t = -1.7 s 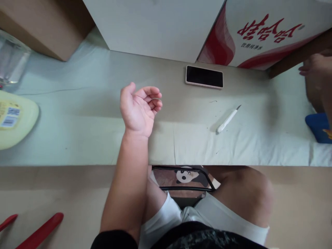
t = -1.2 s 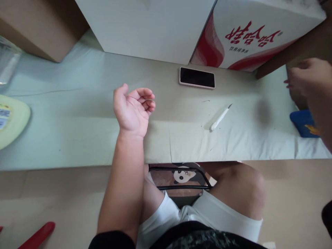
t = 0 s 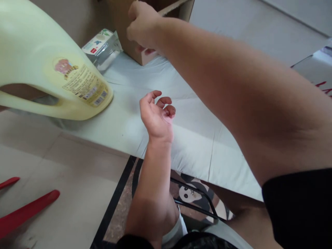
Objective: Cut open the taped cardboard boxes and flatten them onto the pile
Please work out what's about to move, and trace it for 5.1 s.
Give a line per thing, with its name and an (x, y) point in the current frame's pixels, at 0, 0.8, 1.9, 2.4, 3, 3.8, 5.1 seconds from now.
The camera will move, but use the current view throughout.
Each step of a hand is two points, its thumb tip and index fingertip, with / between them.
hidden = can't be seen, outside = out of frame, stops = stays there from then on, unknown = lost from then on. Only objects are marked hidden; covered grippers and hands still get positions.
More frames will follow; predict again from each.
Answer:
small brown cardboard box: (151, 29) (272, 148) (277, 151) (277, 151) (283, 148) (267, 133) (267, 146)
left hand: (146, 88)/(157, 95) (213, 99)/(227, 112) (202, 93)/(215, 97) (203, 97)/(211, 97) (249, 128)/(246, 122) unknown
right hand: (133, 34)/(133, 18) (284, 160)/(295, 163) unknown

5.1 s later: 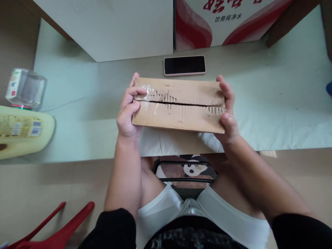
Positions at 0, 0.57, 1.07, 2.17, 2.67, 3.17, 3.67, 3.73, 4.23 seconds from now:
small brown cardboard box: (179, 105) (166, 96) (174, 65) (176, 86) (164, 98) stops
white utility knife: hidden hidden hidden (227, 95) (227, 95) (215, 102) (232, 126) (214, 144) (186, 151)
left hand: (138, 99)/(141, 97) (115, 99)/(120, 97) (134, 93)/(143, 94) (146, 102)/(133, 80) (161, 137)/(167, 120) (161, 138)/(168, 118) (165, 135)/(168, 119) (164, 136)/(167, 120) (166, 127)/(161, 124)

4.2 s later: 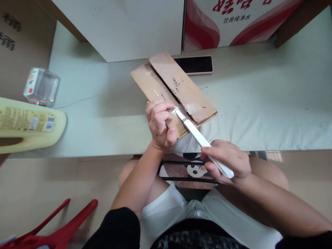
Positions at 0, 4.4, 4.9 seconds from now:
white utility knife: (201, 140) (218, 139) hidden
left hand: (176, 122)/(170, 120) (175, 130)/(181, 114) (179, 125)/(188, 112)
right hand: (205, 163)/(196, 155) (216, 158)/(210, 160) unknown

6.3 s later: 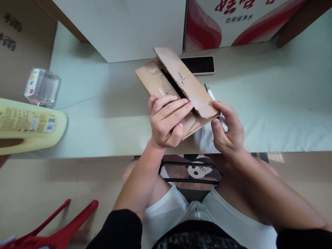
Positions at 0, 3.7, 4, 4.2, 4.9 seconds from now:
small brown cardboard box: (177, 91) (175, 88) (175, 88) (175, 88) (157, 64)
right hand: (211, 122)/(209, 104) (206, 112)/(210, 103) (204, 113)/(202, 104) (202, 114)/(198, 108) (196, 119)/(193, 116)

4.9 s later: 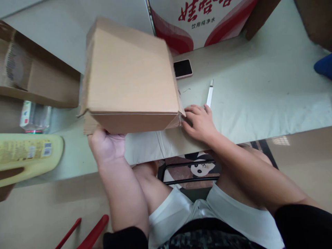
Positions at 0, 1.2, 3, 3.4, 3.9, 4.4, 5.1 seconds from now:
small brown cardboard box: (132, 80) (160, 93) (172, 127) (175, 127) (177, 128) (137, 86) (284, 50)
left hand: (113, 116)/(109, 110) (125, 114)/(126, 105) unknown
right hand: (183, 121)/(181, 118) (184, 124)/(185, 115) (210, 103)/(195, 106) (209, 102)/(198, 101) (202, 97)/(208, 82) (204, 100)/(197, 100) (251, 145)/(254, 152)

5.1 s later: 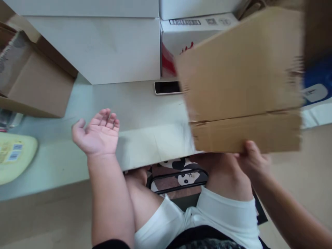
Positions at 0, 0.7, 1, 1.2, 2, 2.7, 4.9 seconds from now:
small brown cardboard box: (244, 86) (286, 33) (278, 36) (272, 38) (256, 43) hidden (146, 75)
larger open brown cardboard box: (34, 76) (34, 76) (34, 76) (34, 76) (34, 76) (34, 76) (2, 91)
left hand: (79, 118)/(102, 112) (96, 114)/(113, 111) (102, 111)/(118, 110) (109, 110)/(123, 109) (115, 110)/(127, 109) (116, 110)/(127, 110) (31, 131)/(54, 134)
right hand: (232, 145)/(234, 151) (272, 67)/(277, 62) unknown

